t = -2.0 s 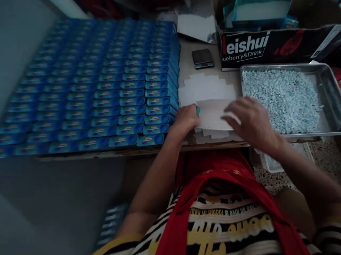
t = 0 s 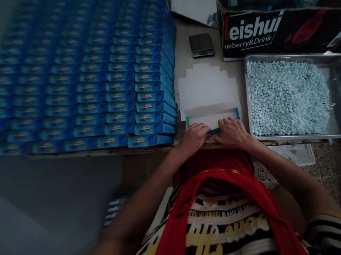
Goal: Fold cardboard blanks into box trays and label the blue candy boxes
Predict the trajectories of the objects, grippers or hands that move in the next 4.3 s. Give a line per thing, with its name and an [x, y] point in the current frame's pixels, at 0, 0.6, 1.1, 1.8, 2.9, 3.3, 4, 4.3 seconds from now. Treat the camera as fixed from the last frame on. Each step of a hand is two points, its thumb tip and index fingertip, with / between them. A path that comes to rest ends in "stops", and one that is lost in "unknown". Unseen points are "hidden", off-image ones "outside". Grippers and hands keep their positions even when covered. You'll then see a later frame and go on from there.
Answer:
white and teal cardboard tray blank: [213, 119] [218, 127] [209, 125] [209, 125] outside stops
white and teal cardboard tray blank: [209, 87] [209, 87] [209, 87] [209, 87] [213, 108] [223, 104] [220, 137] [218, 145]
left hand: [206, 134]/[207, 134] [210, 108]/[211, 114] [203, 132]/[202, 137] [207, 138]/[206, 139] [201, 82]/[197, 72] [199, 36]/[188, 2] [202, 115]/[210, 91] [201, 126]/[206, 108]
right hand: [215, 134]/[220, 128] [236, 119]/[229, 124] [219, 133]/[212, 131] [213, 139]/[221, 135] [226, 96]/[229, 73] [249, 59]/[250, 56] [232, 107]/[234, 103] [226, 111]/[222, 113]

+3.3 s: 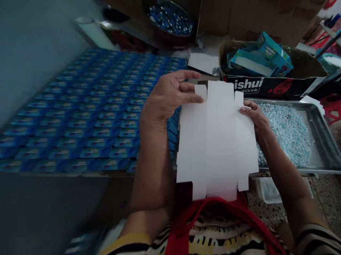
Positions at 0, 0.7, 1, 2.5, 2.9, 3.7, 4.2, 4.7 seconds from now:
white and teal cardboard tray blank: [218, 138] [214, 166] [212, 174] [211, 165] [213, 168] [224, 148] [220, 149] [213, 167]
left hand: [204, 97]/[200, 78] [200, 147]/[209, 127] [198, 154]/[205, 138] [205, 141]/[207, 136] [207, 139]/[203, 138] [218, 149]/[214, 138] [194, 154]/[188, 151] [198, 161]/[204, 139]
right hand: [239, 110]/[241, 105] [227, 139]/[229, 135] [222, 141]/[218, 142] [212, 136]/[215, 139] [207, 141]/[209, 140] [238, 139]/[242, 135] [219, 137]/[222, 129] [229, 156]/[227, 142]

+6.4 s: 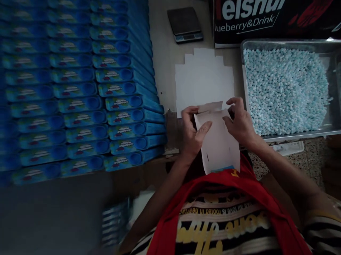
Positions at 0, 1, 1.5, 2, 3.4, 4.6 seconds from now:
white and teal cardboard tray blank: [217, 140] [221, 144] [214, 124] [205, 100] [203, 103] [204, 103]
left hand: [210, 122]/[200, 107] [210, 118]/[214, 113] [200, 132]/[199, 114] [206, 112]/[203, 115] [201, 116]/[201, 116] [205, 114]/[204, 113]
right hand: [227, 118]/[224, 102] [209, 116]/[214, 114] unknown

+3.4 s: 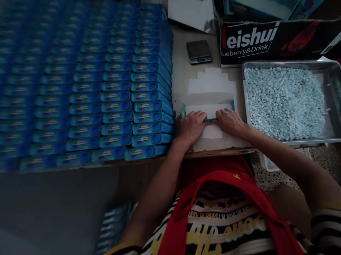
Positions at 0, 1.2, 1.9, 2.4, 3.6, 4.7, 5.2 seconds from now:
white and teal cardboard tray blank: [209, 110] [210, 110] [211, 110] hidden outside stops
white and teal cardboard tray blank: [212, 83] [212, 83] [212, 83] [214, 105] [223, 145] [220, 143] [225, 142]
left hand: [206, 121]/[207, 122] [210, 119]/[209, 119] [209, 122]/[204, 119] [210, 84]/[196, 66] unknown

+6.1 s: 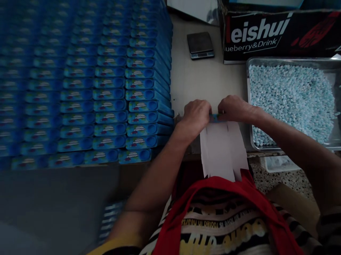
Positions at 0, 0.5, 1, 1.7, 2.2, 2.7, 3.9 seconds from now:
white and teal cardboard tray blank: [223, 147] [222, 145] [226, 142] [224, 104] [218, 147] [220, 148] [221, 148]
left hand: [210, 118]/[211, 116] [210, 113]/[208, 112] [211, 111]/[207, 96] [200, 111]/[198, 110] [201, 133]/[206, 113] [203, 130]/[209, 116] [213, 130]/[214, 123]

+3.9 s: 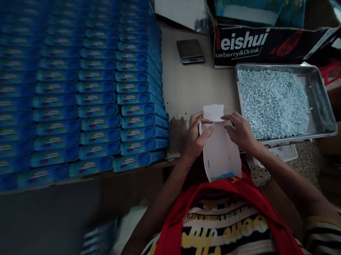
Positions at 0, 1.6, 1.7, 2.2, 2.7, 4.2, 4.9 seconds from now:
white and teal cardboard tray blank: [220, 145] [220, 148] [221, 148] [223, 149] [216, 129] [206, 119] [203, 124]
left hand: [211, 128]/[210, 123] [208, 121]/[212, 114] [209, 124]/[210, 117] [206, 123]/[206, 119] [201, 138]/[205, 140] [204, 129]/[204, 129] [209, 131]/[205, 129]
right hand: [228, 126]/[221, 119] [222, 122]/[217, 114] [221, 124]/[217, 120] [207, 125]/[206, 125] [180, 100]/[182, 98] [215, 131]/[216, 125] [223, 123]/[212, 123]

